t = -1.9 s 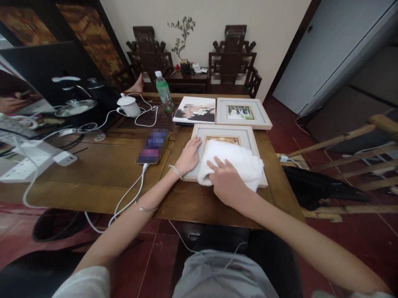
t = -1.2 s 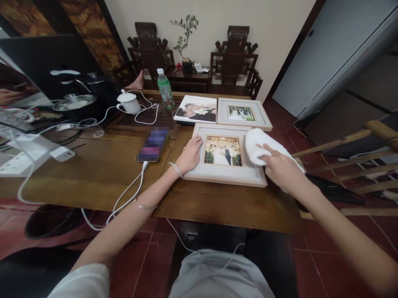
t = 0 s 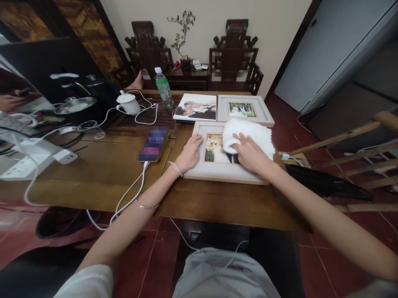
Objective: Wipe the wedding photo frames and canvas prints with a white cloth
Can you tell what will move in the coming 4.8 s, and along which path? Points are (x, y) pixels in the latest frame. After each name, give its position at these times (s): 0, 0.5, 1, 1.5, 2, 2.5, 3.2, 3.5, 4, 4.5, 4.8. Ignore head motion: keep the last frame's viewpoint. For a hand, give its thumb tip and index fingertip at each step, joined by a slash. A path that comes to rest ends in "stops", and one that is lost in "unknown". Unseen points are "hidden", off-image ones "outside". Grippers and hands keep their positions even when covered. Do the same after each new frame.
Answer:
white folded cloth: (248, 138) (246, 137) (246, 163) (243, 131) (238, 161) (237, 132) (241, 130) (237, 144) (223, 146) (238, 123) (264, 126)
left hand: (195, 150)/(205, 140) (195, 150)/(206, 139) (195, 149)/(205, 139) (195, 149)/(205, 140) (195, 150)/(205, 140) (194, 149)/(205, 140) (195, 149)/(206, 140) (195, 149)/(205, 139) (198, 142)/(203, 134) (195, 147)/(203, 136) (195, 148)/(204, 136)
right hand: (242, 152)/(231, 147) (241, 150)/(231, 149) (246, 179)/(228, 176) (238, 147)/(227, 144) (237, 175)/(220, 175) (232, 147)/(219, 144) (233, 145)/(221, 139) (231, 160)/(216, 157) (215, 160)/(204, 159) (227, 134)/(220, 130) (254, 137)/(247, 134)

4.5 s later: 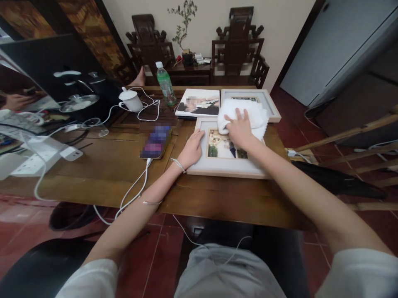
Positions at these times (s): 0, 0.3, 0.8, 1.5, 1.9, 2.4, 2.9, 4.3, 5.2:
white folded cloth: (243, 118) (270, 121) (276, 150) (285, 159) (245, 160) (277, 154) (251, 118) (259, 135) (254, 148)
right hand: (230, 130)/(224, 126) (259, 132)/(251, 130) (274, 164)/(257, 166) (276, 180)/(263, 177) (227, 173)/(220, 172) (266, 173)/(253, 172) (243, 131)/(234, 129) (253, 149)/(240, 146) (246, 156)/(236, 156)

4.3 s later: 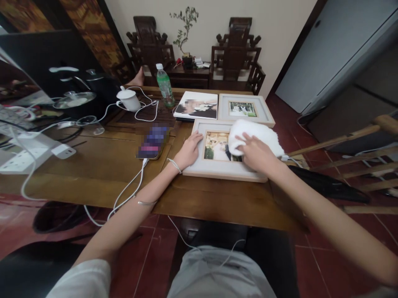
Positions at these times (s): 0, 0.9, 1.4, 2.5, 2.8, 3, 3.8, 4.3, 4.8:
white folded cloth: (254, 139) (249, 151) (245, 138) (236, 160) (233, 150) (236, 124) (224, 146) (223, 144) (215, 166)
left hand: (195, 147)/(206, 138) (194, 146)/(206, 138) (194, 146)/(206, 138) (195, 146)/(205, 138) (198, 145)/(205, 138) (198, 145)/(205, 138) (202, 139)/(205, 133) (204, 139)/(206, 130) (198, 132)/(204, 132)
right hand: (249, 153)/(236, 149) (242, 159)/(232, 159) (237, 151)/(230, 150) (236, 173)/(224, 178) (228, 160)/(212, 158) (229, 139)/(218, 134) (214, 160)/(206, 159) (209, 156)/(202, 155) (193, 183)/(192, 181)

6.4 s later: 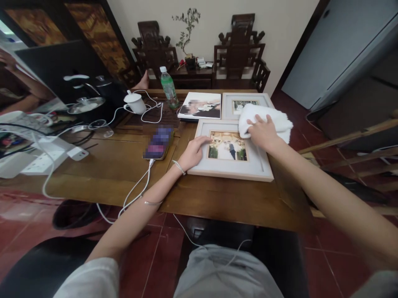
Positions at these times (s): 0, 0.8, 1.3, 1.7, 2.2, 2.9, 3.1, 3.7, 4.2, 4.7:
white folded cloth: (265, 123) (268, 132) (283, 161) (229, 159) (275, 156) (255, 138) (255, 163) (245, 124) (235, 161) (237, 123)
left hand: (197, 149)/(213, 142) (199, 149)/(212, 142) (200, 148)/(212, 141) (206, 141)/(211, 141) (211, 146)/(213, 141) (210, 144)/(213, 141) stops
right hand: (255, 132)/(247, 131) (261, 143)/(252, 143) (264, 176)/(257, 180) (211, 173)/(209, 176) (270, 174)/(257, 175) (247, 153)/(241, 153) (252, 176)/(243, 179) (242, 138)/(230, 137) (234, 177)/(217, 177) (229, 140)/(219, 138)

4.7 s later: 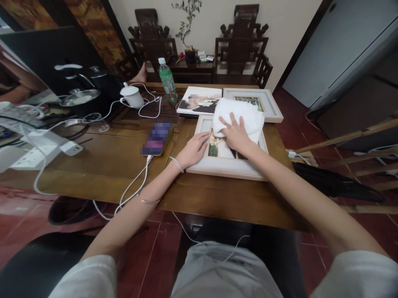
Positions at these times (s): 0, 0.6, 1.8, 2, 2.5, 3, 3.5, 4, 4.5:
white folded cloth: (238, 120) (228, 151) (246, 117) (265, 119) (259, 121) (253, 123) (250, 161) (254, 123) (245, 162)
left hand: (208, 143)/(213, 137) (207, 135)/(213, 133) (209, 144)/(214, 141) (208, 143)/(213, 141) (206, 142)/(211, 139) (207, 142)/(211, 139) (210, 144)/(211, 136) (208, 141)/(210, 136) (207, 140)/(210, 136)
right hand: (230, 137)/(219, 135) (222, 167)/(209, 170) (239, 125)/(230, 117) (259, 130)/(250, 123) unknown

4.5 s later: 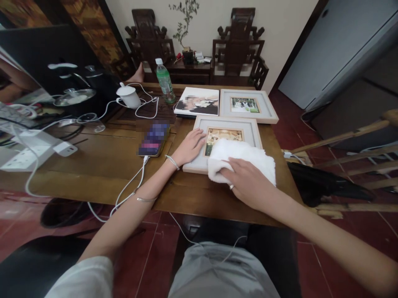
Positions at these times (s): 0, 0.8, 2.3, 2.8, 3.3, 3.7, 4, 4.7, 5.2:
white folded cloth: (241, 162) (239, 152) (249, 160) (253, 162) (262, 134) (266, 151) (265, 165) (220, 119) (266, 120)
left hand: (205, 140)/(207, 136) (204, 140)/(207, 136) (204, 134)/(206, 130) (207, 141)/(208, 135) (206, 143)/(208, 136) (205, 141)/(206, 136) (205, 142)/(207, 136) (200, 141)/(210, 140) (194, 145)/(208, 143)
right hand: (235, 179)/(217, 173) (231, 170)/(216, 164) (239, 178)/(226, 175) (244, 183)/(230, 176) (256, 148)/(245, 143) (259, 168)/(247, 164) (257, 186)/(242, 179) (209, 129)/(204, 126) (256, 132)/(250, 132)

